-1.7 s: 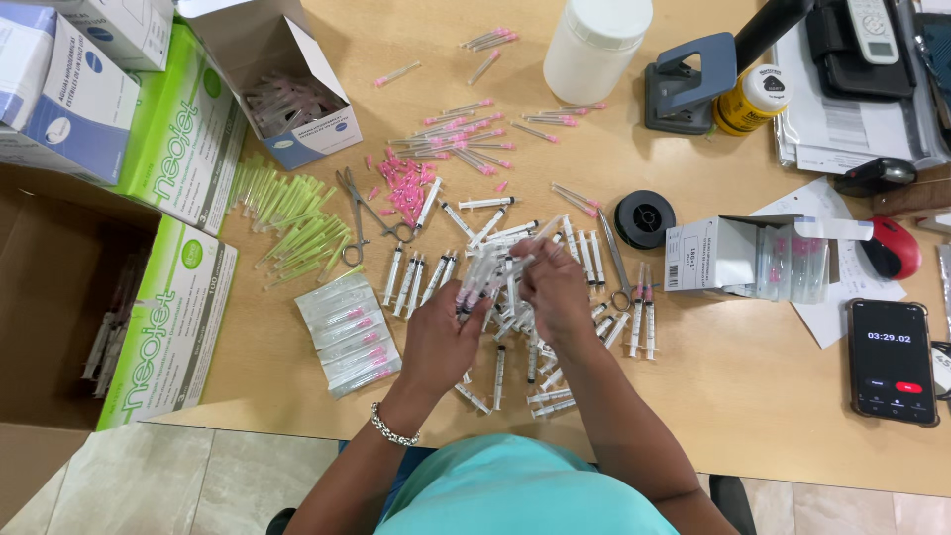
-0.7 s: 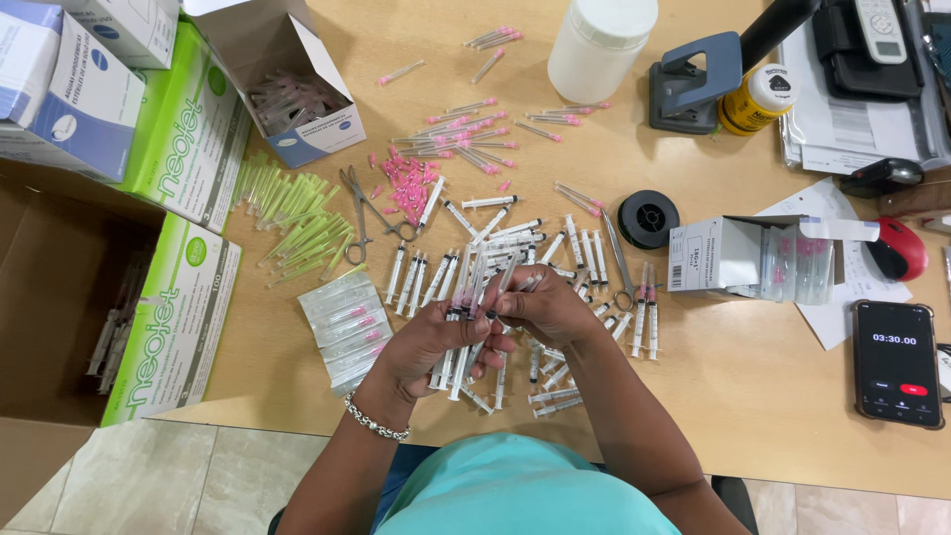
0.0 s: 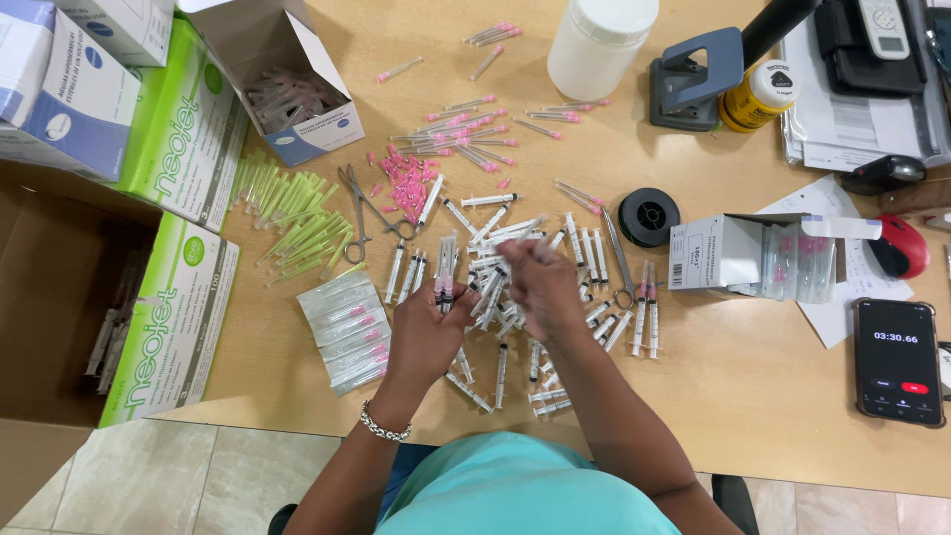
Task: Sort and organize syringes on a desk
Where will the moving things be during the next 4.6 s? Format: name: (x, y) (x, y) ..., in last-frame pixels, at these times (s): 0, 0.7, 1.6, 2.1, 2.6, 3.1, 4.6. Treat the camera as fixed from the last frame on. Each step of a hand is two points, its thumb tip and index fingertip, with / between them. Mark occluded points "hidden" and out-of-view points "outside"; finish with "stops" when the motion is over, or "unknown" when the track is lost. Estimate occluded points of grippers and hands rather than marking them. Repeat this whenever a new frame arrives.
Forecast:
bunch of syringes with capped needles: (446, 290) (430, 291) (405, 284) (424, 297) (428, 297) (425, 287) (430, 285)
bunch of capped pink needles: (529, 250) (545, 238) (482, 253) (494, 255) (495, 267) (511, 238) (495, 259)
left hand: (474, 292)/(467, 297) (459, 284)/(455, 263) (435, 281)/(425, 278) (462, 293)/(459, 292) (459, 296)/(458, 292) (450, 280)/(452, 280) (449, 283)/(450, 296)
right hand: (505, 244)/(498, 256) (519, 263)/(514, 248) (464, 263)/(470, 270) (455, 268)/(458, 270) (459, 280)/(452, 286) (493, 244)/(487, 269) (453, 257)/(452, 261)

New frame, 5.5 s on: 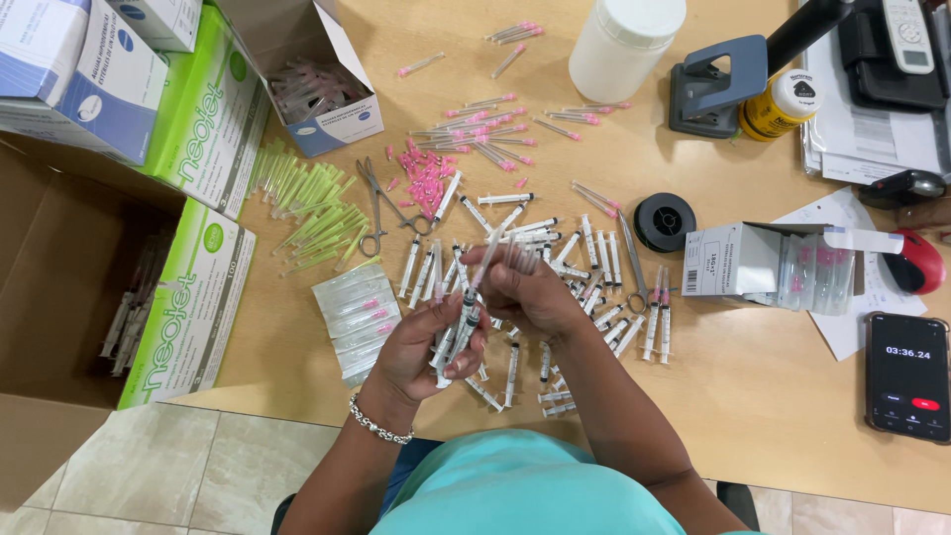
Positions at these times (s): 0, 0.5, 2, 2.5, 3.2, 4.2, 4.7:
bunch of syringes with capped needles: (459, 327) (473, 321) (475, 301) (484, 310) hidden hidden hidden
bunch of capped pink needles: (520, 259) (516, 260) (526, 263) (529, 285) (579, 235) hidden hidden
left hand: (460, 297)/(488, 318) (477, 291)/(489, 326) (486, 312)/(482, 298) (494, 324)/(496, 323) (465, 289)/(431, 254) (293, 360)/(259, 339) (224, 363)/(127, 361)
right hand: (488, 271)/(469, 264) (475, 267)/(478, 278) (490, 266)/(483, 270) (484, 295)/(475, 284) (554, 224)/(536, 247) (322, 58)/(337, 59) (242, 117)/(267, 135)

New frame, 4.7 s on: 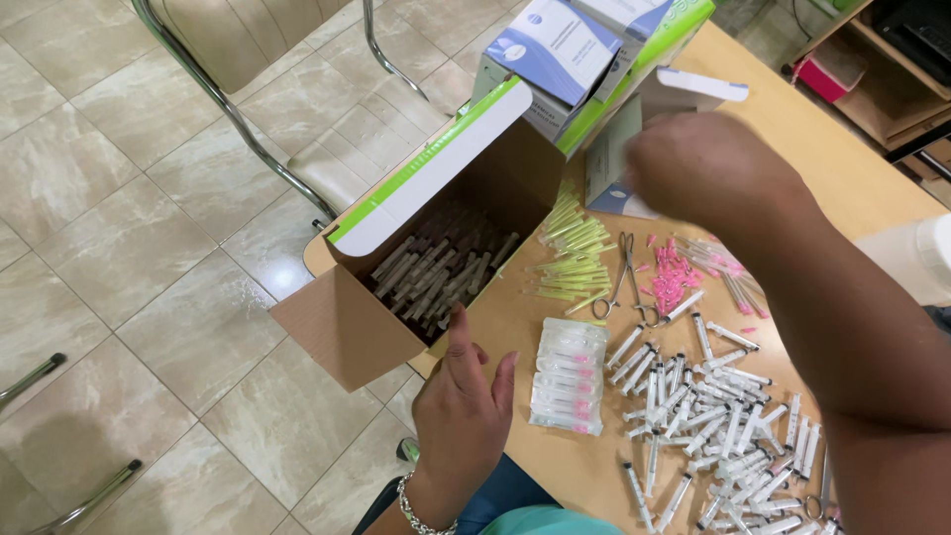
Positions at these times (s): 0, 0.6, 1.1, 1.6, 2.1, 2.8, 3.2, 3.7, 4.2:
bunch of syringes with capped needles: (419, 273) (413, 273) (413, 261) (596, 420) (721, 454) (759, 442) (748, 442) (707, 414) (733, 431)
bunch of capped pink needles: hidden hidden hidden hidden hidden hidden hidden (814, 426) (789, 439)
left hand: (514, 355)/(457, 312) (509, 357)/(453, 312) (508, 358)/(451, 309) (517, 386)/(569, 350) (758, 491)/(742, 471) (791, 495)/(761, 478) (773, 494)/(749, 479) (712, 446)/(681, 424) (772, 462)/(756, 455)
right hand: (655, 179)/(651, 198) (456, 258)/(421, 252) (458, 252)/(439, 232) (619, 354)/(606, 366) (772, 439)/(765, 404) (793, 444)/(781, 425) (786, 444)/(769, 441) (794, 421)/(783, 425) (763, 435)/(753, 418)

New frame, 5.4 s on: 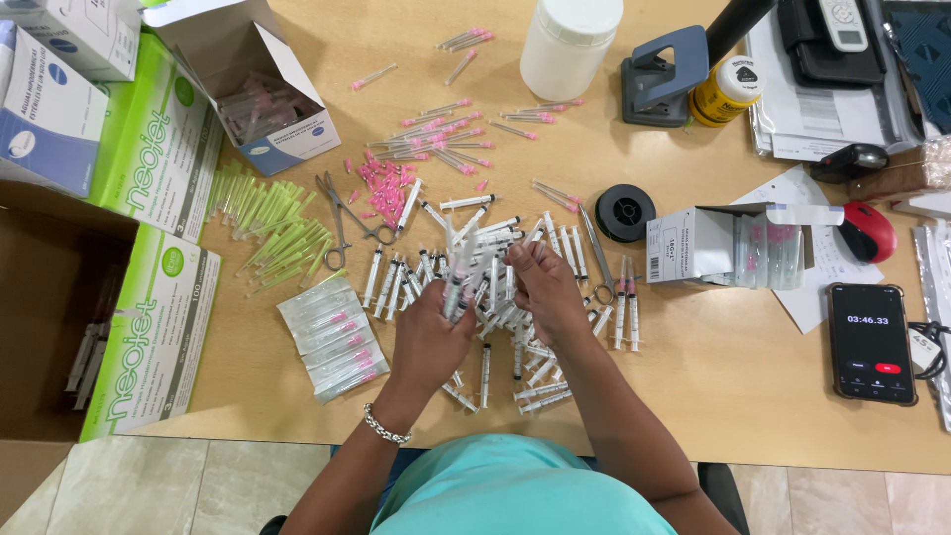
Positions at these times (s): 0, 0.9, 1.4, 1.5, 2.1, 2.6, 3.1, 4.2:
bunch of syringes with capped needles: (458, 279) (435, 298) (440, 302) (438, 287) (444, 278) (438, 308) (469, 282) (433, 304)
bunch of capped pink needles: (532, 242) (512, 260) (516, 267) (515, 264) (532, 233) (524, 261) (510, 255) (508, 279)
left hand: (469, 303)/(457, 308) (474, 300)/(477, 293) (474, 315)/(477, 308) (469, 307)/(473, 304) (445, 303)/(441, 297) (470, 322)/(484, 317) (465, 301)/(457, 295) (471, 309)/(475, 315)
right hand: (512, 243)/(509, 267) (475, 275)/(474, 272) (486, 275)/(479, 281) (478, 269)/(476, 273) (517, 238)/(501, 242) (493, 275)/(481, 267) (479, 256)/(479, 269) (458, 298)/(452, 285)

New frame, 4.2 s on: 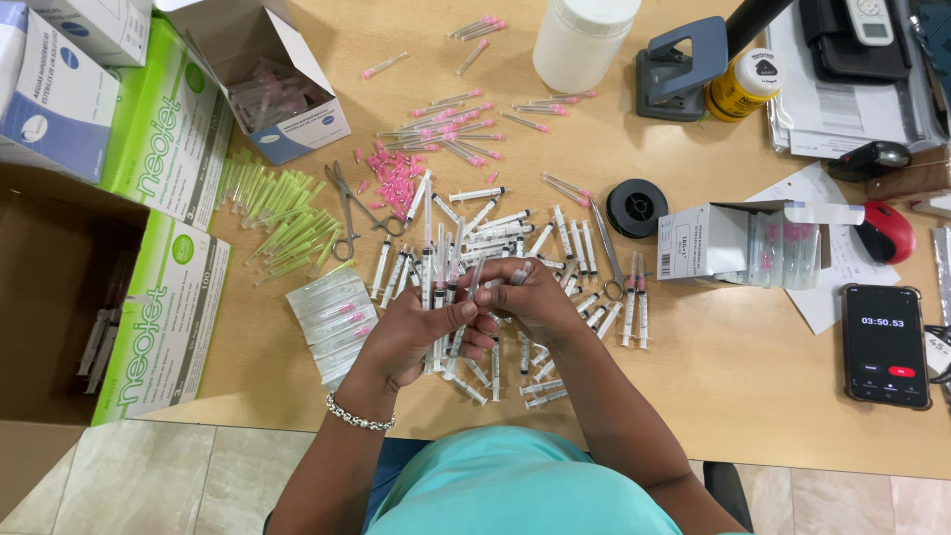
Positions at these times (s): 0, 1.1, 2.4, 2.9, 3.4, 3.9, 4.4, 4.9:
bunch of syringes with capped needles: (443, 297) (447, 271) (315, 305) (386, 289) (423, 281) (433, 290) (428, 297) (452, 291)
bunch of capped pink needles: (519, 273) (544, 227) hidden hidden hidden hidden hidden hidden
bunch of capped pink needles: hidden hidden hidden (476, 223) (502, 203) (493, 251) (484, 255) (495, 232)
left hand: (481, 303)/(485, 309) (449, 290)/(446, 293) (353, 303)/(375, 294) (427, 298)/(446, 292) (426, 293)/(427, 293) (462, 307)/(452, 299) (454, 301)/(450, 310) (458, 303)/(453, 299)
right hand: (468, 292)/(462, 279) (513, 223)/(501, 239) (282, 111)/(284, 93) (455, 259)/(445, 244) (480, 216)/(476, 211) (453, 268)/(451, 262) (459, 267)/(458, 272) (482, 228)/(473, 252)

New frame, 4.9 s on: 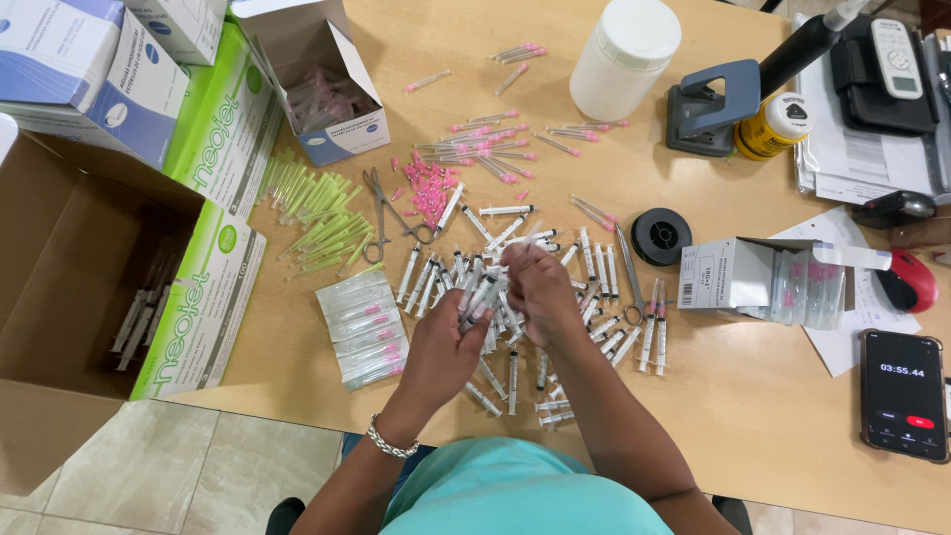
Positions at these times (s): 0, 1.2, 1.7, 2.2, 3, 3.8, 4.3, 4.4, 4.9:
bunch of syringes with capped needles: (477, 302) (461, 290) (459, 286) (469, 307) hidden hidden hidden hidden hidden
bunch of capped pink needles: (523, 248) (517, 263) (521, 265) (513, 280) (595, 243) hidden hidden hidden hidden
left hand: (483, 313)/(477, 310) (475, 298)/(480, 300) (471, 297)/(456, 282) (476, 322)/(483, 311) (467, 299)/(450, 269) (449, 312)/(409, 279) (307, 322)/(220, 306) (269, 324)/(165, 320) (253, 334)/(154, 330)
right hand: (511, 243)/(500, 265) (486, 268)/(487, 275) (500, 271)/(485, 275) (475, 291)/(472, 290) (580, 240)/(569, 267) (378, 137)/(391, 134) (313, 71)/(322, 67) (293, 80)/(315, 83) (182, 289)/(160, 305)

